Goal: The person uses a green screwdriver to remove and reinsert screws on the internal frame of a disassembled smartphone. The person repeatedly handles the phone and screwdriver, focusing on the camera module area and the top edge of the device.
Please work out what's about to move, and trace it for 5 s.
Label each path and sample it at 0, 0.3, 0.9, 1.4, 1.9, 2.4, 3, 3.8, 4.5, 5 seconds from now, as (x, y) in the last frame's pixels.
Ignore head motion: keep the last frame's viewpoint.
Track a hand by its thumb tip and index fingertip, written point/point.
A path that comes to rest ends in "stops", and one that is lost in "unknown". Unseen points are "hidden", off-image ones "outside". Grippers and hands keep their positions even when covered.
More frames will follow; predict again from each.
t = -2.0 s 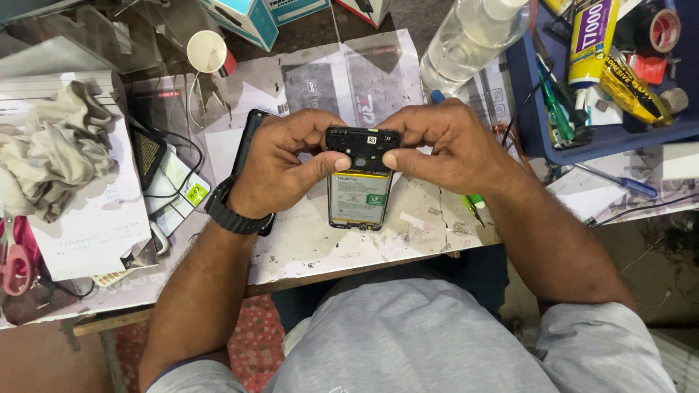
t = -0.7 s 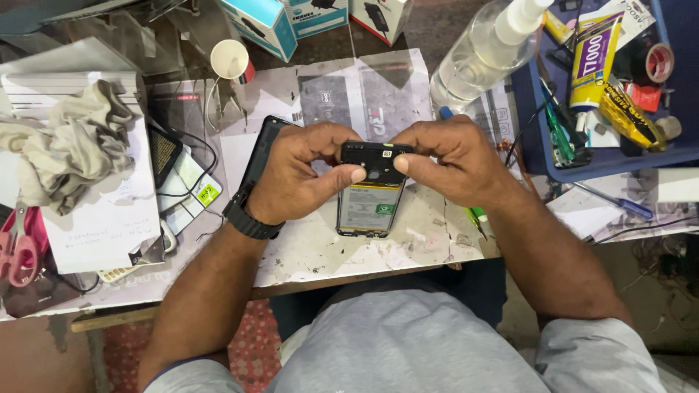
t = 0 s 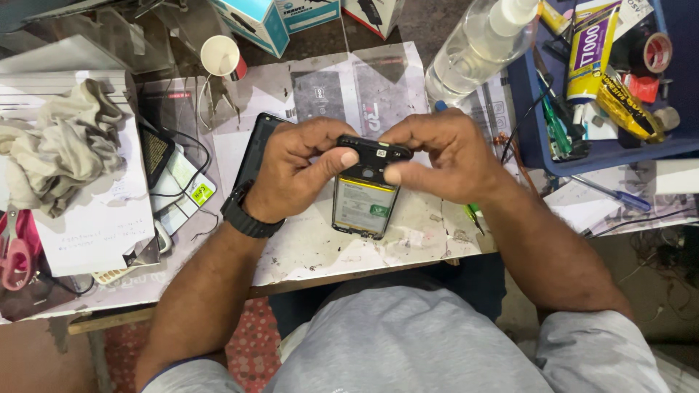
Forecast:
disassembled smartphone with exposed battery: (366, 189) (360, 183) (364, 179) (374, 169) (372, 176) (369, 174) (367, 179) stops
left hand: (354, 157)/(358, 146) (340, 144)/(347, 136) (347, 152)/(353, 138) (339, 180)/(369, 132) (365, 163)/(365, 141) (360, 152)/(363, 139) (352, 138)/(355, 132) (344, 163)/(363, 132) (349, 155)/(361, 130) (348, 145)/(358, 136)
right hand: (391, 177)/(378, 151) (395, 191)/(371, 137) (388, 158)/(376, 133) (413, 128)/(403, 111) (411, 135)/(401, 118) (409, 140)/(401, 124) (403, 147)/(394, 129) (405, 141)/(396, 122) (404, 145)/(395, 126) (403, 147)/(394, 129)

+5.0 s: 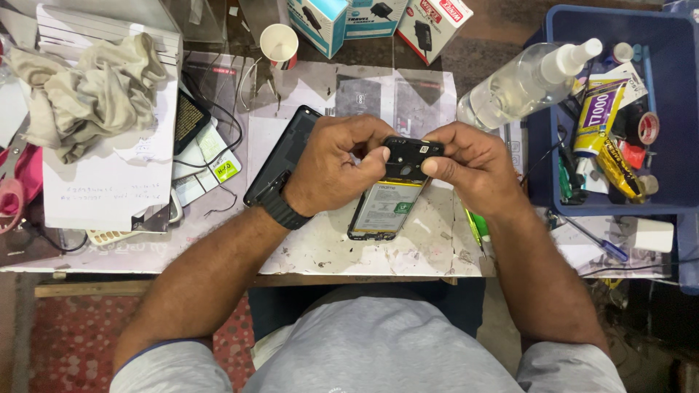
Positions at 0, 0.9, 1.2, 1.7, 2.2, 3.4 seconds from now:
left hand: (385, 153)/(396, 146) (381, 160)/(399, 147) (384, 162)/(401, 146) (385, 164)/(402, 147) (381, 159)/(388, 152) (403, 169)/(393, 108)
right hand: (429, 166)/(422, 148) (432, 166)/(426, 147) (433, 165)/(427, 146) (434, 164)/(426, 146) (432, 170)/(425, 153) (422, 153)/(419, 139)

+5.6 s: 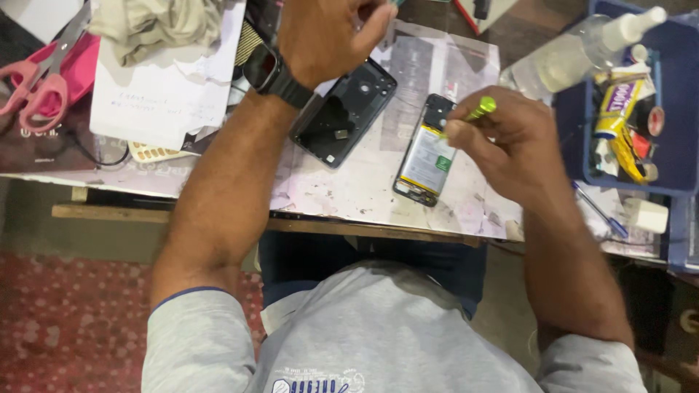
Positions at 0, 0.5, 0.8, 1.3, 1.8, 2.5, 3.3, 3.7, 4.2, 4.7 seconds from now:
lime green precision screwdriver: (474, 114) (388, 88) (384, 85) (418, 69) (481, 53) (480, 51) (482, 61) (490, 61) stops
right hand: (454, 129)/(459, 125) (388, 102)/(406, 64) (384, 101)/(398, 63) (419, 84)/(448, 44) (475, 69)/(514, 33) (470, 65)/(511, 25) (455, 88)/(504, 53) (462, 88)/(509, 54) (465, 91)/(517, 58) (464, 91)/(515, 59)

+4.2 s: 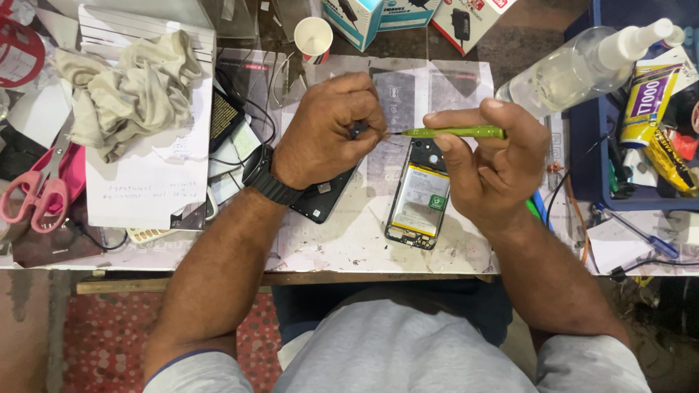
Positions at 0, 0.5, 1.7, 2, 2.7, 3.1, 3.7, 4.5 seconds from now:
lime green precision screwdriver: (452, 132) (448, 133) (503, 142) (498, 143) (498, 140) (497, 139) (492, 138) (482, 140)
left hand: (377, 131)/(374, 130) (382, 133)/(372, 132) (394, 175)/(405, 137) (407, 202)/(424, 156) (417, 222)/(430, 161) (416, 222)/(430, 161) (417, 222)/(430, 160) (413, 216)/(426, 161)
right hand: (443, 138)/(490, 105) (443, 137)/(489, 106) (493, 147)/(544, 115) (488, 147)/(528, 117) (487, 144)/(521, 111) (488, 142)/(521, 112) (482, 140)/(513, 108) (475, 136)/(486, 116)

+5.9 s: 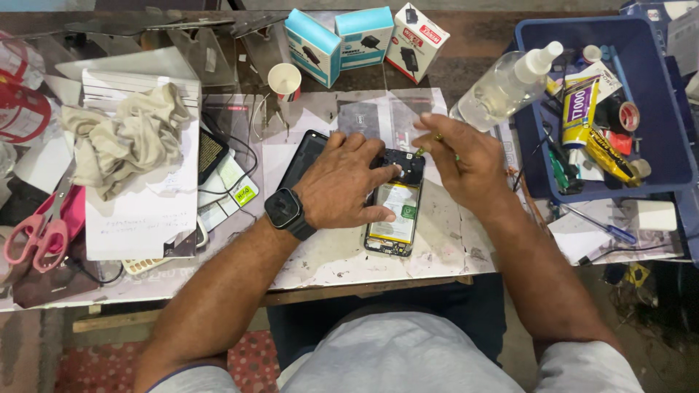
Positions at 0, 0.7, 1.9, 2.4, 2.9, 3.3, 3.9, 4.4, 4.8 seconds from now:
lime green precision screwdriver: (428, 145) (429, 145) (418, 144) (334, 165) (335, 163) (428, 116) (416, 120) (412, 130) (408, 139)
left hand: (389, 222)/(395, 174) (390, 225)/(395, 175) (301, 93)/(304, 94) unknown
right hand: (423, 142)/(427, 121) (424, 143)/(429, 115) (408, 145)/(418, 116) (329, 162)/(320, 135) (331, 161)/(326, 131) (433, 105)/(456, 67) (420, 108)/(441, 72) (411, 128)/(438, 95) (406, 136)/(431, 111)

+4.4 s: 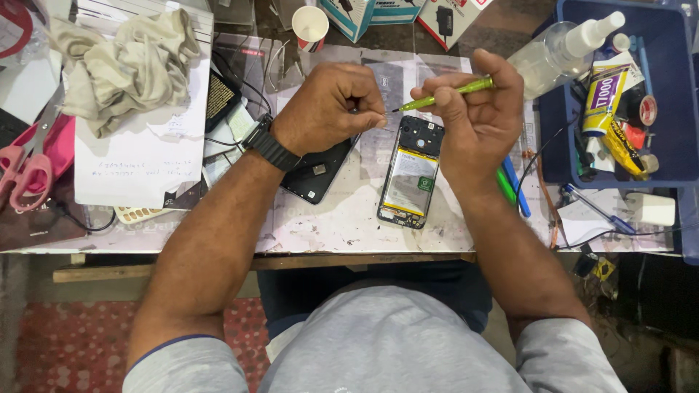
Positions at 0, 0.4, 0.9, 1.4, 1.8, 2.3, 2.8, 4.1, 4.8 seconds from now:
right hand: (444, 92)/(477, 59) (439, 100)/(472, 74) (440, 103)/(471, 74) (441, 101)/(474, 69) (439, 104)/(470, 76) (440, 103)/(477, 70) (442, 103)/(479, 70) (449, 104)/(487, 78) (449, 103)/(487, 76)

